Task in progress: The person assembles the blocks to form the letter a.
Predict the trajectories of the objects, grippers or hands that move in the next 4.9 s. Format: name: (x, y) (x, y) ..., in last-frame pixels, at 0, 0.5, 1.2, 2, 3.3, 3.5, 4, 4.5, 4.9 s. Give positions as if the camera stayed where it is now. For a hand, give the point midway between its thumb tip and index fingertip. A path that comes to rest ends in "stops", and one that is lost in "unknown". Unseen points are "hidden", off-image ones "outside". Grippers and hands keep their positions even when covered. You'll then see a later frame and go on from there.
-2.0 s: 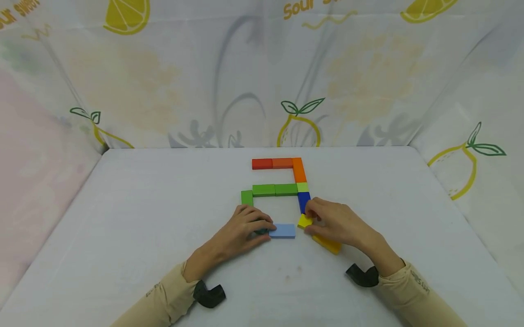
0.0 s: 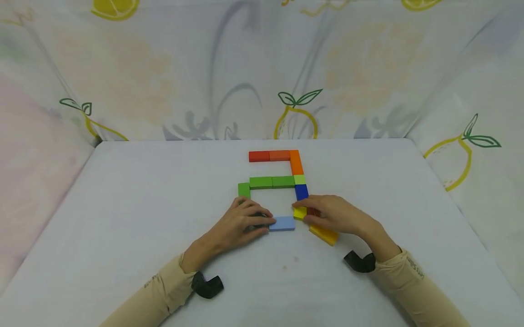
left hand: (267, 228) (268, 228) (272, 230) (273, 228) (239, 197) (237, 193) (238, 194) (242, 199) (243, 201)
right hand: (295, 216) (295, 217) (296, 218) (297, 218) (308, 196) (311, 194) (319, 188) stops

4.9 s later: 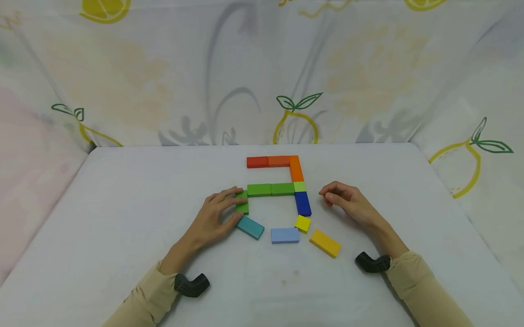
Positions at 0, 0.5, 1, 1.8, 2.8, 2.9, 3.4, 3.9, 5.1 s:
left hand: (240, 209) (240, 210) (245, 222) (248, 233) stops
right hand: (321, 196) (320, 196) (320, 196) (320, 196) (319, 196) (319, 197) (313, 202) (299, 216) (276, 246)

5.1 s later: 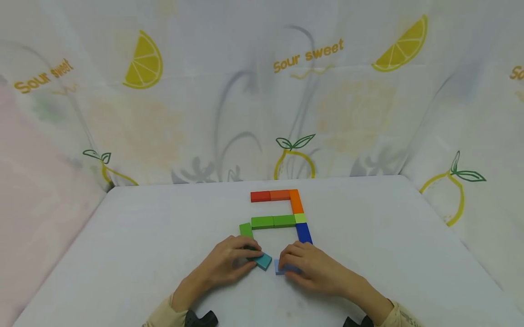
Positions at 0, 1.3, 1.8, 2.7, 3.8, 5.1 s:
left hand: (255, 262) (255, 264) (255, 262) (255, 262) (247, 241) (242, 230)
right hand: (279, 276) (283, 272) (283, 271) (283, 271) (283, 270) (316, 266)

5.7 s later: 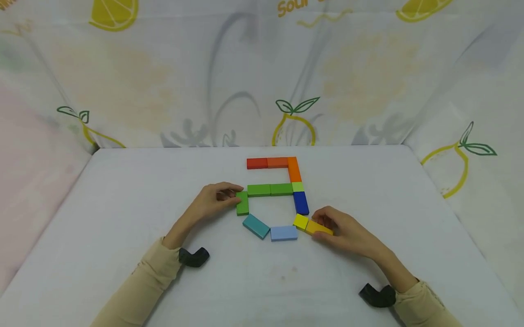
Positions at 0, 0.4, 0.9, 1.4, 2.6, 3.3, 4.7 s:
left hand: (236, 197) (235, 195) (235, 196) (237, 199) (252, 226) (279, 238) (277, 236)

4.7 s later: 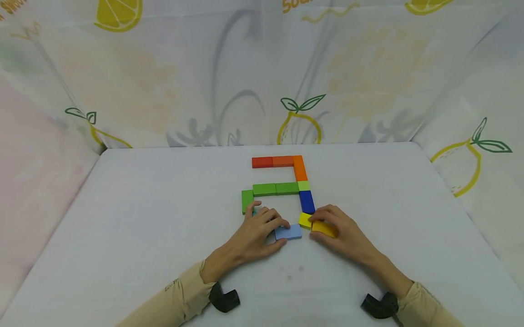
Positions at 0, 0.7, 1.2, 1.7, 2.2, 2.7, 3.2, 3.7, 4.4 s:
right hand: (307, 229) (304, 229) (307, 231) (308, 230) (307, 229) (308, 226) (303, 235) (298, 243) (297, 242)

